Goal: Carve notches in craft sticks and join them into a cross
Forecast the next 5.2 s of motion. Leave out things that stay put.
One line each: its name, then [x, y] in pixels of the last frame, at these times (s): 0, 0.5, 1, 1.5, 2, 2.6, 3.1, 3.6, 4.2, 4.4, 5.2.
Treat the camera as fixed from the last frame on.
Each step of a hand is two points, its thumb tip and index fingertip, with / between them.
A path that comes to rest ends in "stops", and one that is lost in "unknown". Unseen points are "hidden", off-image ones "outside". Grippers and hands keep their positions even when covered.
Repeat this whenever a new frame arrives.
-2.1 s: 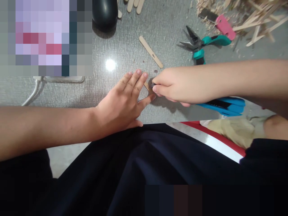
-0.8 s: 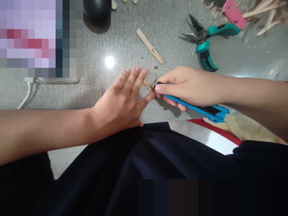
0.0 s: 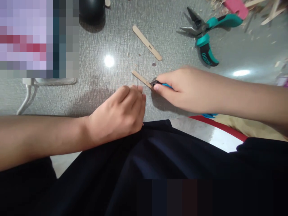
blue utility knife: [167, 86] [167, 90] [161, 86] [155, 82] [154, 82] [151, 82] [175, 90] [204, 99] [185, 92] [185, 84] [190, 71]
wooden craft stick: [144, 80] [148, 84] [147, 83] [146, 82] [146, 84] [145, 86] [145, 87] [144, 88] [142, 70] [141, 73] [141, 74]
left hand: [138, 114]/[147, 102] [136, 107]/[140, 94] [137, 109]/[147, 86] [136, 109]/[148, 86] [138, 112]/[144, 91] [136, 109]/[143, 93] [136, 109]/[143, 96] [136, 108]/[141, 95] [131, 85]/[132, 86] [130, 78]/[126, 82] [129, 76]/[127, 76]
right hand: [152, 87]/[166, 94] [156, 88]/[167, 98] [153, 86]/[156, 97] [153, 87]/[159, 96] [155, 88]/[155, 96] [160, 89]/[158, 95] unknown

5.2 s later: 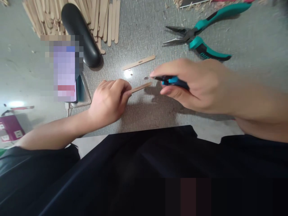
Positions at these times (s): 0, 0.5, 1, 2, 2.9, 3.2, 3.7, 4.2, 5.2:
blue utility knife: [173, 81] [148, 91] [147, 91] [148, 90] [148, 90] [148, 89] [148, 89] [147, 89] [143, 91]
left hand: [127, 92]/[127, 92] [129, 92]/[127, 96] [132, 93]/[126, 96] [131, 93]/[126, 97] [133, 93]/[125, 98] [133, 93]/[126, 97] [134, 93]/[125, 98] [133, 92]/[126, 98] [130, 95]/[123, 98]
right hand: [155, 87]/[141, 78] [144, 96]/[150, 88] [143, 95]/[149, 87] [143, 96]/[152, 87] [143, 96]/[153, 88] [142, 95]/[154, 88] [142, 95]/[154, 88] [141, 94]/[154, 87] [140, 96]/[146, 87]

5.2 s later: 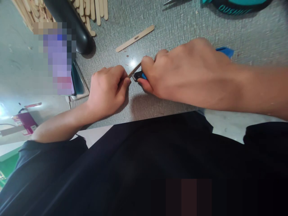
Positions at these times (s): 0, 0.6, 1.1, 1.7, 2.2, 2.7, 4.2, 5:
blue utility knife: [143, 76] [144, 71] [149, 72] [150, 72] [147, 75] [142, 74] [160, 57] [158, 75]
wooden craft stick: [132, 73] [133, 72] [132, 69] [134, 75] [133, 75] [132, 73] [137, 80] [135, 83]
left hand: [127, 81]/[121, 85] [128, 78]/[121, 85] [128, 75]/[119, 83] [130, 78]/[122, 87] [131, 79]/[121, 86] [128, 80]/[120, 86] [129, 88]/[127, 94] [123, 89]/[128, 100]
right hand: [139, 80]/[147, 71] [139, 77]/[151, 67] [142, 79]/[151, 67] [142, 79]/[154, 71] [139, 80]/[155, 70] [137, 79]/[148, 69] [148, 63]/[154, 68] [150, 81]/[156, 81]

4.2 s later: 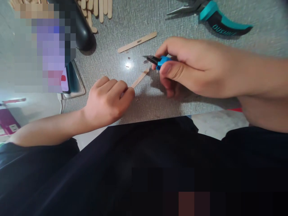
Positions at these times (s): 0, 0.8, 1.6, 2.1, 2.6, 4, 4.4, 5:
blue utility knife: [163, 62] [156, 79] [155, 78] [150, 78] hidden hidden [145, 80] [149, 87]
left hand: [128, 90]/[125, 95] [123, 91]/[126, 101] [125, 93]/[128, 103] [126, 96]/[130, 105] [124, 94]/[128, 103] [128, 94]/[128, 105] [125, 94]/[127, 105] [133, 94]/[127, 108]
right hand: [151, 67]/[155, 72] [149, 84]/[153, 85] [149, 83]/[153, 87] [149, 89]/[159, 85] unknown

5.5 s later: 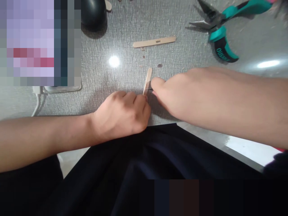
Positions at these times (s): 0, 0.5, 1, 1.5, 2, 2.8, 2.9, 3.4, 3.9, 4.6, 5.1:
blue utility knife: [151, 89] [155, 85] [161, 79] [165, 87] [160, 84] [168, 94] [169, 94] [167, 96] [181, 103] [182, 96] [187, 94]
wooden craft stick: [147, 86] [146, 84] [154, 52] [145, 59] [145, 59] [148, 54] [145, 56] [141, 57] [138, 70] [149, 56] [153, 53]
left hand: [135, 101]/[133, 115] [134, 102]/[134, 112] [148, 77]/[140, 84] [138, 78]/[130, 89] [138, 75]/[132, 85] [147, 78]/[137, 79] [147, 78]/[139, 76] [140, 79]/[137, 78] [131, 86]/[134, 84] [152, 78]/[144, 79] [160, 78]/[142, 80]

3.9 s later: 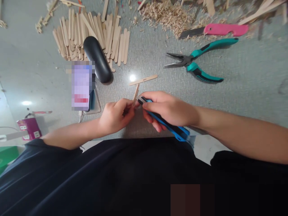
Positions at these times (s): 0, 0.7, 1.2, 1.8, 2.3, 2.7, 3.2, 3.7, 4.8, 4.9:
blue utility knife: [164, 121] [163, 115] [164, 115] [165, 113] [164, 104] [156, 97] [148, 98] [151, 94] [164, 89] [171, 87]
wooden craft stick: [135, 97] [137, 92] [137, 92] [135, 91] [135, 92] [136, 91] [138, 93] [136, 93] [138, 90] [142, 93]
left hand: [131, 108]/[133, 107] [140, 105]/[136, 104] [143, 106]/[135, 106] [139, 102]/[132, 102] [137, 104]/[132, 102] [139, 104]/[131, 102] [139, 105]/[132, 105] [138, 104]/[130, 104] [136, 98]/[128, 102] [136, 98]/[127, 102]
right hand: [140, 108]/[140, 109] [139, 105]/[138, 105] [140, 105]/[136, 105] [142, 105]/[142, 105] [144, 90]/[144, 92] [148, 98]/[149, 97] [144, 100]/[146, 93] [146, 96]/[149, 89] [150, 91]/[151, 87] [151, 89]/[155, 87]

